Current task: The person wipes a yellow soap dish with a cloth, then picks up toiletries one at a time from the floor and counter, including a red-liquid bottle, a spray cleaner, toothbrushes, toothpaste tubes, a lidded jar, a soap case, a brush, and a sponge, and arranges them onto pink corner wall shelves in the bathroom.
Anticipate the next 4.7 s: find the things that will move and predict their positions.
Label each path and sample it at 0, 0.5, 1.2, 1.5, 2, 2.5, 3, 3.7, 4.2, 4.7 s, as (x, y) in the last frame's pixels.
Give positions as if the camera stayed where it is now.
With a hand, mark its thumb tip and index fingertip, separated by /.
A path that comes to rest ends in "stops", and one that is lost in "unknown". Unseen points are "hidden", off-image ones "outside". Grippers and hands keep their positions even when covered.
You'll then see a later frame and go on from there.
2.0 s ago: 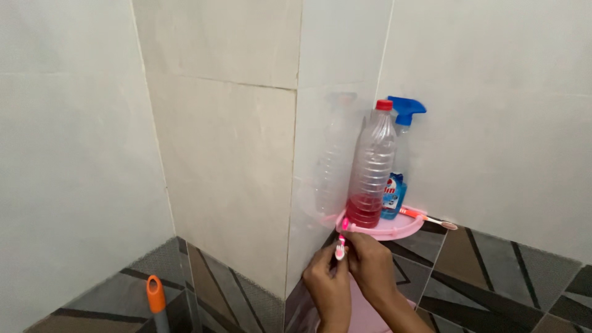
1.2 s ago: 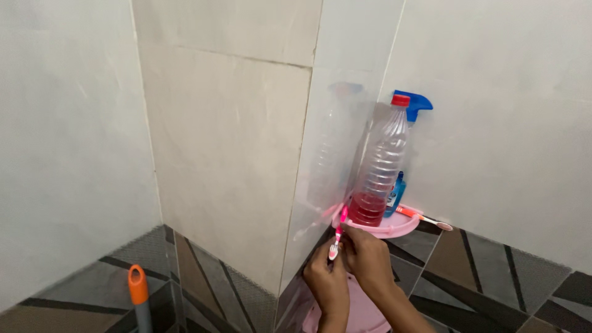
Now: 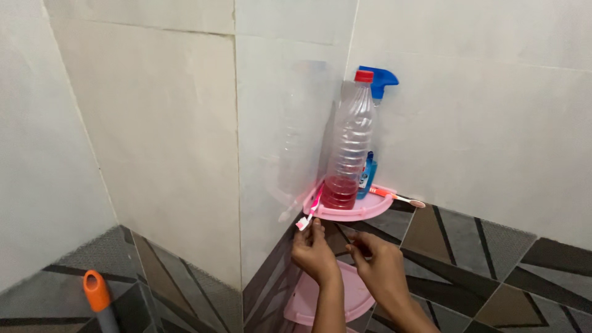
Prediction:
left hand: (315, 220)/(316, 223) (318, 227)/(316, 227) outside outside outside outside outside outside outside outside
right hand: (349, 246)/(353, 234) (369, 260)/(371, 248) outside outside outside outside outside outside outside outside

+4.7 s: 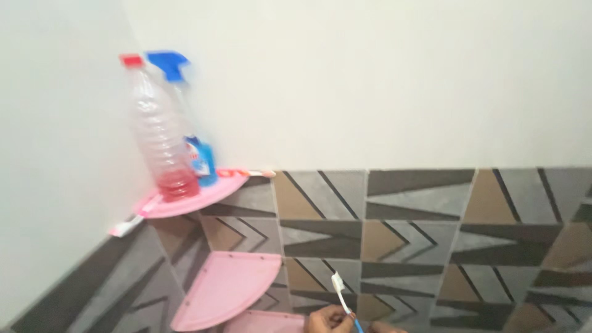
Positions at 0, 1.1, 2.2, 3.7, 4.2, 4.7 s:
blue and white toothbrush: (353, 319) (223, 212) (199, 153) (201, 190) (201, 197) (204, 190)
left hand: (350, 314)/(348, 310) (202, 218)/(198, 207) (152, 162)/(129, 147) (201, 220)/(202, 222) (197, 214)/(203, 220) (216, 227)/(222, 228)
right hand: (365, 327)/(366, 320) (227, 225)/(226, 210) (183, 155)/(188, 150) (194, 191)/(188, 182) (195, 194)/(198, 189) (217, 200)/(218, 196)

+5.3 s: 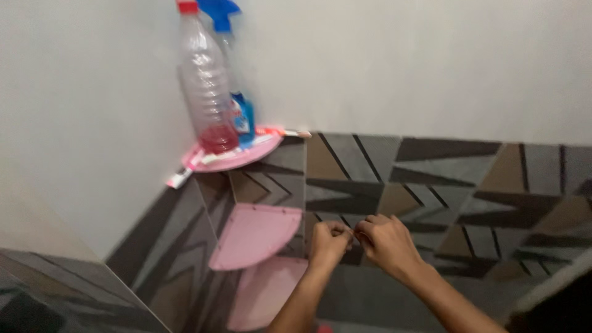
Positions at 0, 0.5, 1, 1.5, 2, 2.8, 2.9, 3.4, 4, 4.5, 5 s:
clear jar with red lid: (325, 329) (325, 329) (325, 329) (325, 329) (327, 308) (330, 309) (333, 307) (355, 305) (308, 255) (252, 220) (247, 210)
left hand: (350, 231)/(351, 233) (388, 300)/(386, 297) (329, 315)/(327, 313) (324, 312)/(318, 304) (329, 297)/(322, 289) (331, 303)/(327, 291) (335, 302)/(330, 288) (359, 304)/(349, 282) (316, 297)/(285, 235) (266, 241)/(231, 208) (260, 231)/(227, 203)
right hand: (361, 236)/(359, 233) (404, 306)/(397, 292) (364, 332)/(363, 324) (340, 332)/(343, 312) (324, 317)/(328, 288) (333, 316)/(335, 286) (338, 314)/(340, 284) (364, 317)/(363, 278) (306, 261)/(323, 214) (238, 222)/(272, 189) (238, 214)/(261, 185)

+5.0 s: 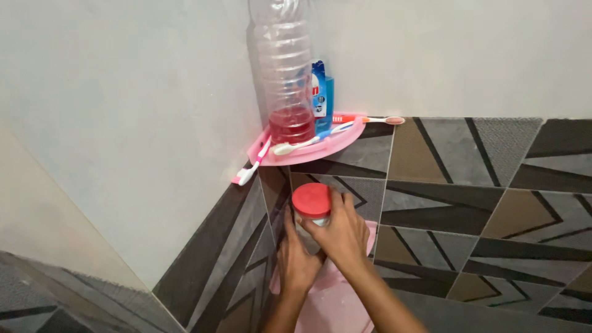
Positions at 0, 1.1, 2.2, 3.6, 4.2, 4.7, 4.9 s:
clear jar with red lid: (311, 218) (295, 208) (310, 200) stops
left hand: (328, 246)/(285, 208) (298, 246)/(281, 230) (414, 289)/(409, 283) outside outside outside outside
right hand: (301, 223)/(331, 186) (300, 237)/(318, 208) (436, 306)/(434, 291) outside outside outside outside

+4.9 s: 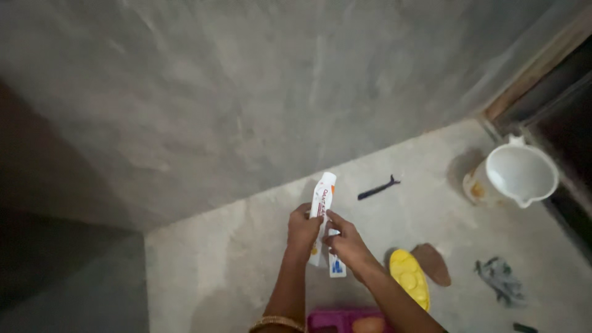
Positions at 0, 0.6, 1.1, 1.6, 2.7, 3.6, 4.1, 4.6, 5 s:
white and orange Dant Kanti toothpaste tube: (320, 216) (296, 177) (308, 226) hidden hidden hidden hidden hidden hidden
left hand: (320, 218)/(317, 206) (294, 182)/(301, 162) (314, 302)/(334, 219) unknown
right hand: (327, 239)/(328, 211) (328, 178)/(315, 133) (461, 107)/(470, 12) unknown

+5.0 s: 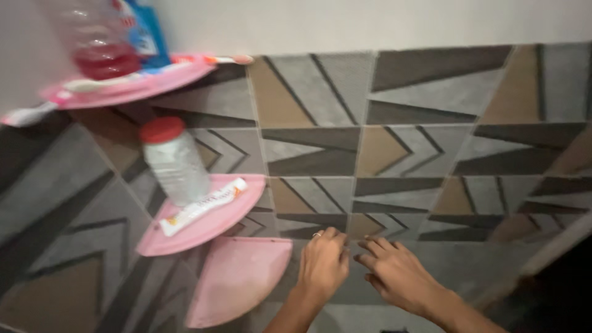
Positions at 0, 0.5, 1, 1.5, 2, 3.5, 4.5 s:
white and blue Sensodyne toothpaste tube: hidden (364, 332) (364, 332) (364, 332) outside (313, 260) (249, 223)
left hand: (346, 250)/(346, 241) (389, 286)/(388, 277) (376, 308)/(373, 299) outside outside (284, 271)/(276, 261) (225, 227)/(222, 219)
right hand: (370, 280)/(356, 257) (424, 305)/(412, 286) (413, 318)/(408, 305) outside/(403, 332) outside (342, 254)/(336, 246) (277, 206)/(277, 204)

